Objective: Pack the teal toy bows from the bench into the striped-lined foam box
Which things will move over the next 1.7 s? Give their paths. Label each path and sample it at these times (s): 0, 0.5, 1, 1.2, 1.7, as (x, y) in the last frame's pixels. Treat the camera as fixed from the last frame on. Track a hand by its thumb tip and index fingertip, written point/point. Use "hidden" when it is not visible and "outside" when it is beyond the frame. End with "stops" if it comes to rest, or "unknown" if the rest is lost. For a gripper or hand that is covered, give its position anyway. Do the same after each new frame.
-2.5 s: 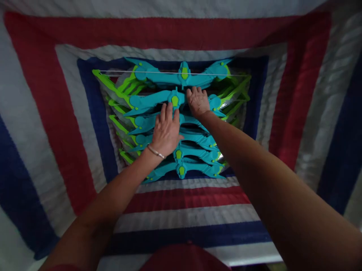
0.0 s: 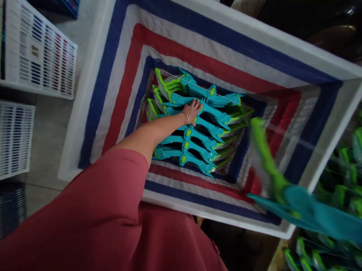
teal and green toy bow: hidden (189, 173) (184, 163) stops
left hand: (193, 126)/(202, 104) (199, 128)/(203, 104) (197, 126)/(204, 105) (195, 124)/(203, 104) (176, 163)/(179, 150)

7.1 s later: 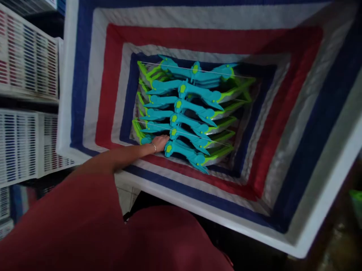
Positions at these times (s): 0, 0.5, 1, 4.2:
left hand: (167, 145)/(168, 141) (165, 144)/(169, 141) (167, 147)/(170, 142) (176, 141)/(172, 123)

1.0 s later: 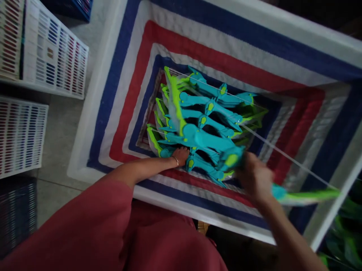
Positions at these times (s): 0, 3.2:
left hand: (184, 160)/(187, 154) (197, 156)/(193, 137)

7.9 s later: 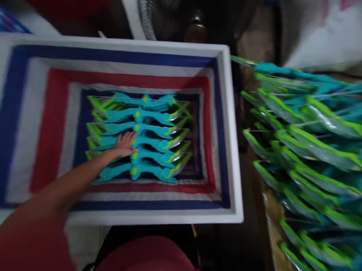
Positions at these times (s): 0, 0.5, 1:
left hand: (140, 144)/(139, 134) (136, 150)/(136, 134) (137, 150)/(136, 136)

